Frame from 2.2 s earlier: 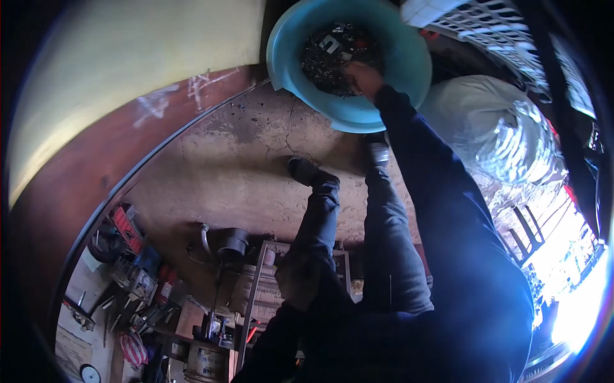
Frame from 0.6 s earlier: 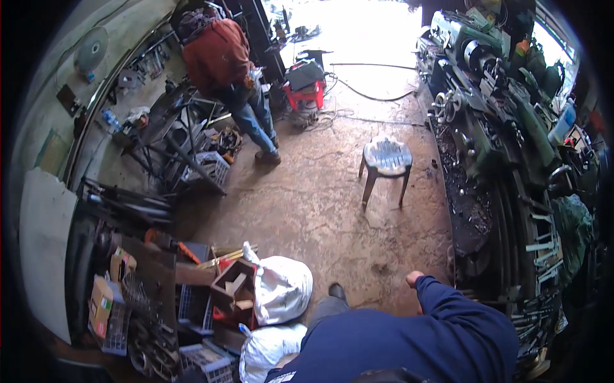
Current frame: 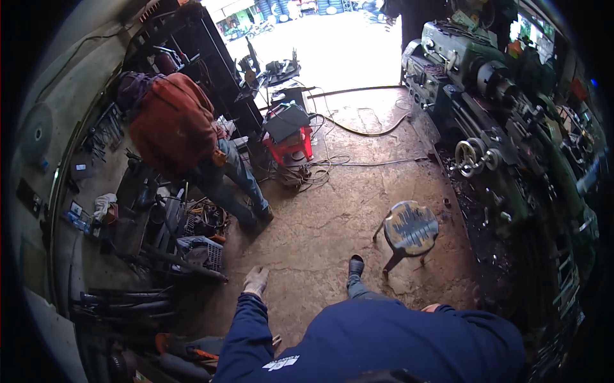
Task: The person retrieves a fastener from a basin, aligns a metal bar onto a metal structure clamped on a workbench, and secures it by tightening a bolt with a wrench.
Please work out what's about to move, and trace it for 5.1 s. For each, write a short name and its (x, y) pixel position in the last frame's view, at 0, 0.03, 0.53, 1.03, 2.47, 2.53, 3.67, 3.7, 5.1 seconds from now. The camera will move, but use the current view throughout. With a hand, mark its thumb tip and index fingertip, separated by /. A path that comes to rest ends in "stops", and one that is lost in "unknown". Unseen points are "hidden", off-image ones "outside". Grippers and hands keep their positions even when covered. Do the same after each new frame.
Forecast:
left hand: (267, 267)/(263, 267) (265, 263)/(262, 263) (291, 264)/(289, 273) (312, 102)/(311, 106) (324, 86)/(323, 92) (325, 86)/(323, 92) (354, 108)/(357, 110) (356, 107)/(358, 109) (369, 101)/(370, 101)
right hand: (412, 316)/(412, 314) (410, 310)/(411, 308) (371, 180)/(372, 181) (407, 195)/(409, 198) (310, 40)/(307, 42) (306, 40)/(303, 41) (280, 72)/(279, 77) (281, 73)/(280, 78) (295, 67)/(296, 70)

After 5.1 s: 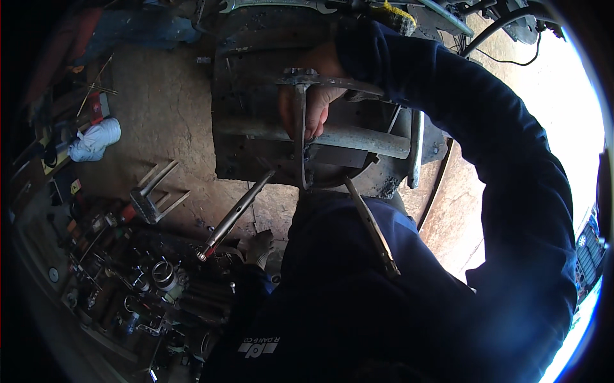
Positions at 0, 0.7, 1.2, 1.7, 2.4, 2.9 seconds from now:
left hand: (268, 235)/(271, 235) (269, 231)/(273, 229) (268, 231)/(271, 229) (268, 231)/(271, 227) (276, 222)/(275, 218) (273, 224)/(274, 223)
right hand: (303, 137)/(292, 139) (299, 78)/(288, 92) (312, 113)/(304, 109) (303, 127)/(293, 119) (336, 34)/(331, 29) (303, 24)/(291, 20)

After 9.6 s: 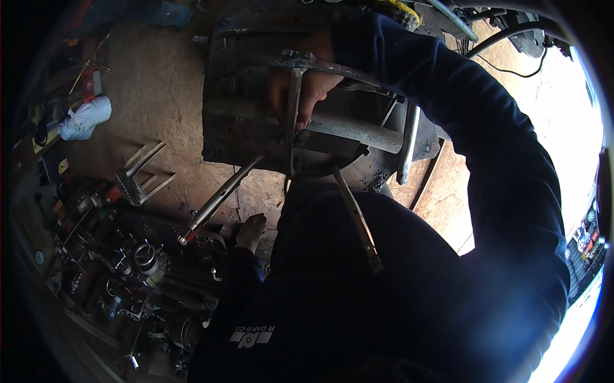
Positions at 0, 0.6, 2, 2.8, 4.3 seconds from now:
left hand: (262, 227)/(264, 218) (261, 215)/(262, 216) stops
right hand: (295, 125)/(277, 117) (298, 23)/(302, 31) (285, 57)/(290, 57) (290, 84)/(285, 81) (296, 15)/(288, 9)

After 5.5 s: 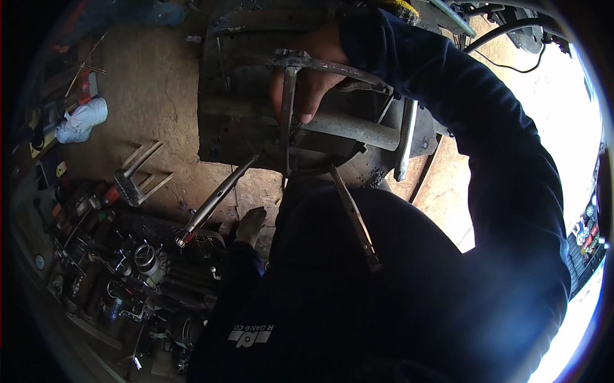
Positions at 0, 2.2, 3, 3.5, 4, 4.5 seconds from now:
round metal washer: (295, 121) (295, 121) (273, 115) (295, 123) stops
left hand: (262, 214)/(262, 209) (224, 118)/(210, 89) (218, 119)/(204, 92) stops
right hand: (276, 113)/(264, 116) (291, 52)/(273, 45) (287, 79)/(266, 77) outside (310, 49)/(288, 41) (302, 80)/(286, 71)

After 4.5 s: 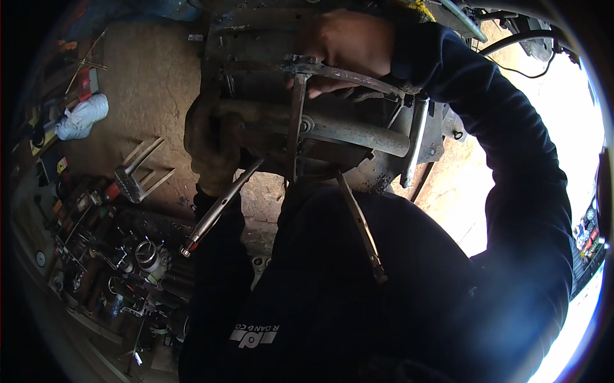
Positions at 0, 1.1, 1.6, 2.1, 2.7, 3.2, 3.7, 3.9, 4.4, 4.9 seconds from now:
small dark bolt: (314, 92) (305, 131) (303, 132) (303, 131) stops
right hand: (315, 81)/(298, 70) (300, 126)/(281, 126) (303, 133)/(283, 131) (311, 141)/(288, 137) (318, 145)/(283, 130) (317, 145)/(281, 134) (319, 146)/(282, 133) (319, 146)/(280, 132) (320, 140)/(282, 129) (314, 140)/(288, 128)

